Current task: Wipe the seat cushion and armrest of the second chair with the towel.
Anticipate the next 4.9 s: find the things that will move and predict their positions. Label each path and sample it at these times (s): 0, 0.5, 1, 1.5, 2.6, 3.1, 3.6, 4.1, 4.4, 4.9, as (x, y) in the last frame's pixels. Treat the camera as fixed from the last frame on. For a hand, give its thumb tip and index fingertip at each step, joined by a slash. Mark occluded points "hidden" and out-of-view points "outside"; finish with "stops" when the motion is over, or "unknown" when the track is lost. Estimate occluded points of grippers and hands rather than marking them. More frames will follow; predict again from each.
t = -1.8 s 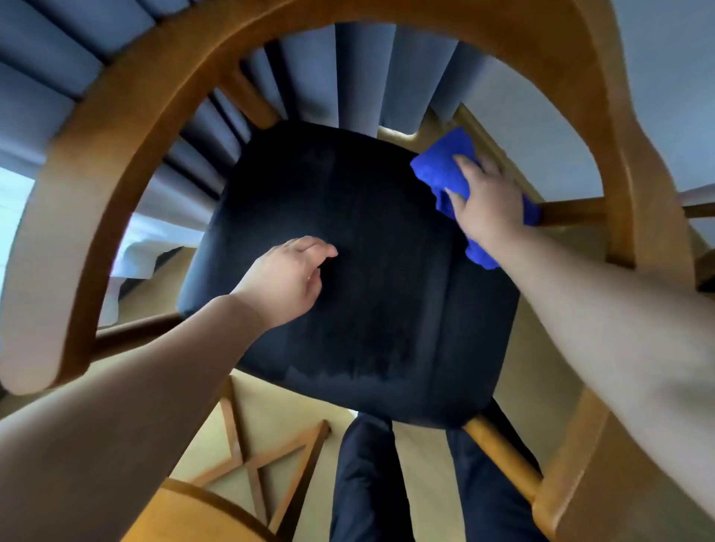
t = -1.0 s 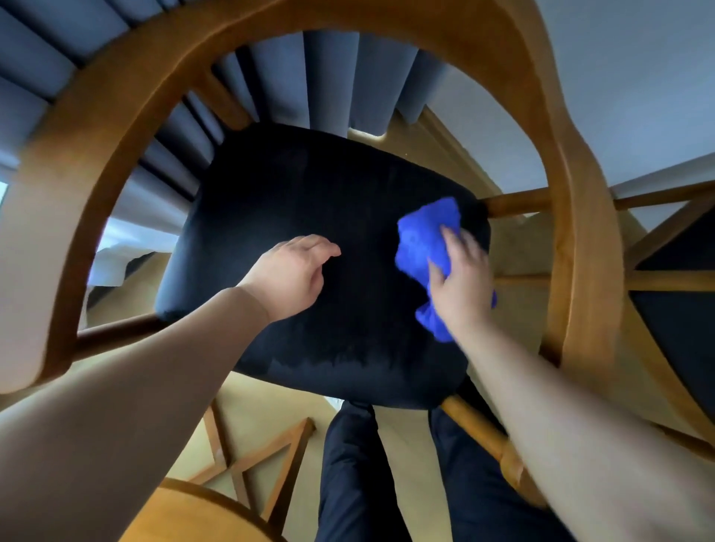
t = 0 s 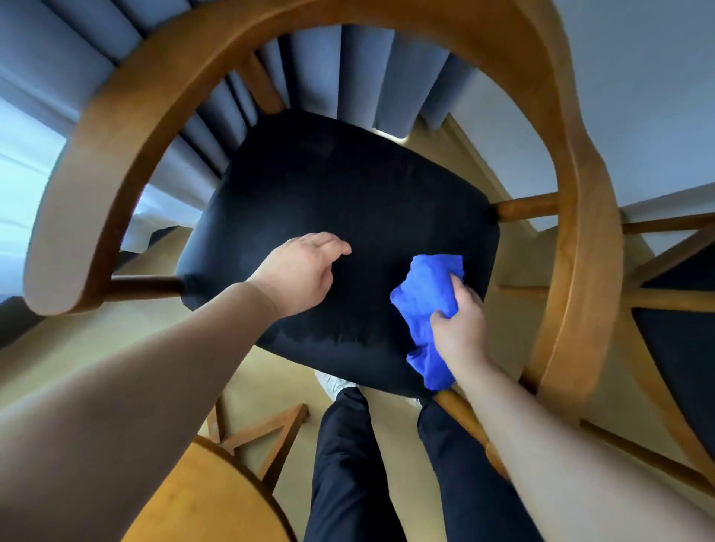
blue towel: (429, 313) (462, 220) (328, 345) (328, 344) (132, 257) (42, 259) (62, 211) (138, 108) (206, 48) outside
left hand: (322, 262)/(345, 244) (293, 337)/(305, 312) (215, 418)/(227, 382) (213, 460)/(217, 424) outside outside outside/(0, 287) (49, 256)/(57, 214) (116, 227)/(135, 194) (206, 168)/(220, 136)
right hand: (439, 316)/(443, 278) (459, 230)/(471, 190) (339, 349)/(318, 310) (348, 362)/(313, 373) (131, 263)/(54, 220) (124, 283)/outside (108, 236)/outside (208, 150)/(131, 105) (266, 114)/(203, 43) (333, 24)/outside

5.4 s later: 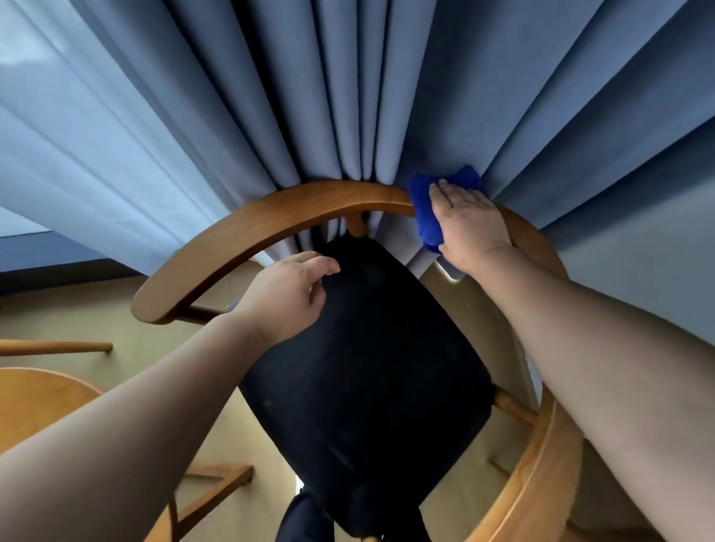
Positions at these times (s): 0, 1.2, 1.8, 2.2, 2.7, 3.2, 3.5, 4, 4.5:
blue towel: (442, 204) (545, 319) (545, 416) (543, 457) outside outside outside (467, 281) (480, 259)
left hand: (316, 281)/(336, 265) (394, 311)/(421, 300) (389, 375)/(416, 366) (364, 456)/(393, 444) outside/(371, 536) outside (313, 506)/(349, 478) (283, 284)/(300, 240) (295, 273)/(290, 217)
right hand: (445, 238)/(438, 182) (528, 319)/(584, 297) (530, 409)/(586, 413) (531, 454)/(603, 461) outside outside outside/(521, 529) (476, 316)/(456, 271) (470, 286)/(454, 247)

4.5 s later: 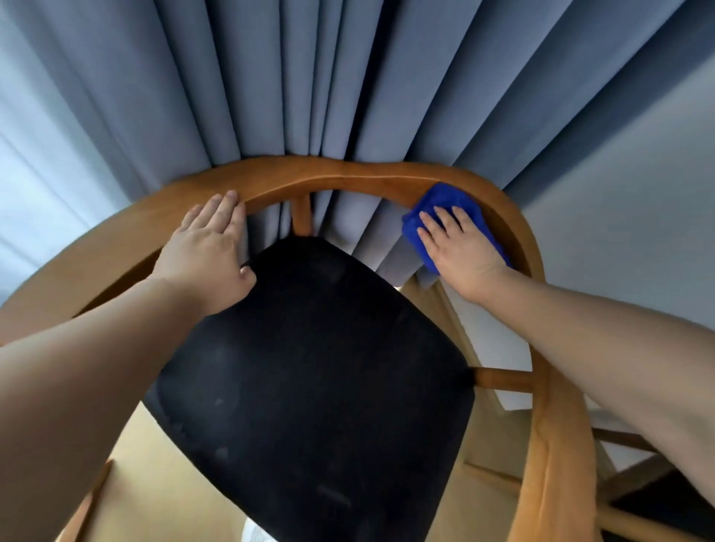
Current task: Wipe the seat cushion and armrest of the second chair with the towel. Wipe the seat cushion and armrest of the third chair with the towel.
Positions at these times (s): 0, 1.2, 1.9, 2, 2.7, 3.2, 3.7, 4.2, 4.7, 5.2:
blue towel: (449, 227) (523, 309) outside outside hidden hidden outside outside outside outside
left hand: (252, 264)/(239, 194) (246, 275)/(241, 197) outside unknown
right hand: (444, 257)/(422, 220) (515, 350)/(491, 298) outside outside unknown

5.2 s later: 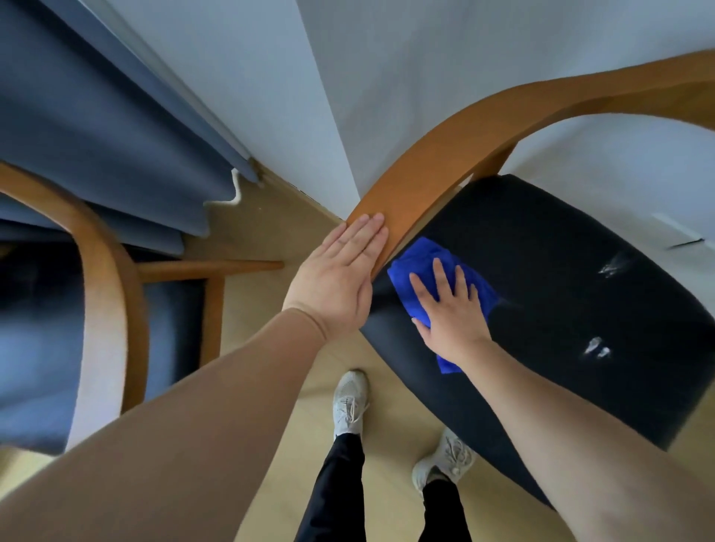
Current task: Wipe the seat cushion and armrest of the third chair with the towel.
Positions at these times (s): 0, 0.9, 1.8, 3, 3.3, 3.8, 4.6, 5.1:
blue towel: (440, 296) (404, 311) (465, 244) (524, 265) (480, 310) (437, 367) (595, 475) (466, 359)
left hand: (365, 266)/(380, 227) (363, 264)/(378, 229) (362, 265)/(380, 224) (369, 267)/(382, 225) (373, 278)/(395, 238) (386, 333)/(401, 320) (386, 335)/(391, 323) (381, 328)/(388, 313)
right hand: (414, 322)/(417, 273) (382, 336)/(386, 289) (444, 250)/(463, 203) (511, 270)/(532, 226) (464, 321)/(486, 280) (421, 405)/(430, 355) (571, 467)/(629, 462) (427, 388)/(450, 345)

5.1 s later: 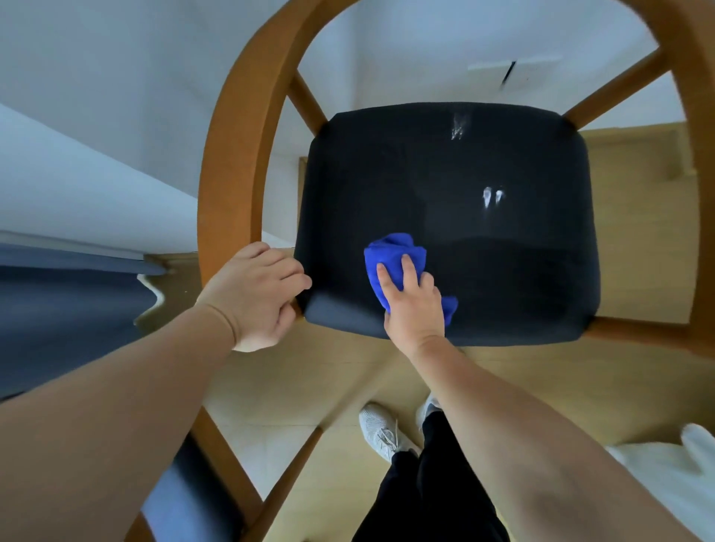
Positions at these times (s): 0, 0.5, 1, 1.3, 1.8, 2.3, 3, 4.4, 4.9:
blue towel: (404, 279) (407, 283) (404, 274) (384, 234) (463, 234) (583, 235) (392, 187) (346, 164) (354, 155)
left hand: (291, 303)/(298, 288) (300, 282)/(306, 272) (299, 163)/(305, 174) (296, 162)/(300, 175) (296, 164)/(294, 175) (295, 162)/(298, 174) (295, 160)/(294, 173) (290, 155)/(275, 165) (290, 156)/(278, 156)
right hand: (392, 326)/(385, 278) (403, 324)/(392, 276) (397, 321)/(391, 266) (382, 276)/(371, 228) (465, 268)/(451, 228) (574, 237)/(603, 200) (390, 209)/(381, 163) (337, 176)/(337, 132) (350, 166)/(342, 127)

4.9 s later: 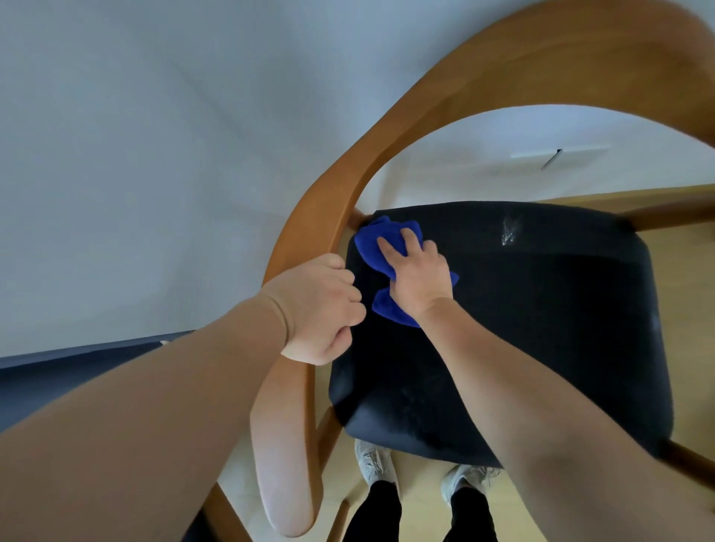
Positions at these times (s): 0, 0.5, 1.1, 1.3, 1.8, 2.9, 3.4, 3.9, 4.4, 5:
blue towel: (398, 266) (446, 242) (616, 252) (563, 226) (590, 262) (514, 388) (448, 377) (438, 360) (420, 367) (399, 445)
left hand: (348, 321)/(336, 324) (349, 319)/(329, 327) (348, 317)/(335, 325) (348, 317)/(334, 325) (349, 319)/(334, 325) (353, 383)/(354, 381) (297, 472)/(305, 449) (299, 473)/(310, 451) (299, 472)/(313, 453) (240, 529)/(250, 504)
right hand: (394, 277)/(384, 236) (439, 250)/(430, 210) (603, 254)/(616, 212) (546, 236)/(547, 188) (580, 272)/(588, 226) (519, 408)/(508, 355) (447, 397)/(439, 341) (442, 381)/(423, 330) (412, 393)/(399, 345) (402, 484)/(392, 427)

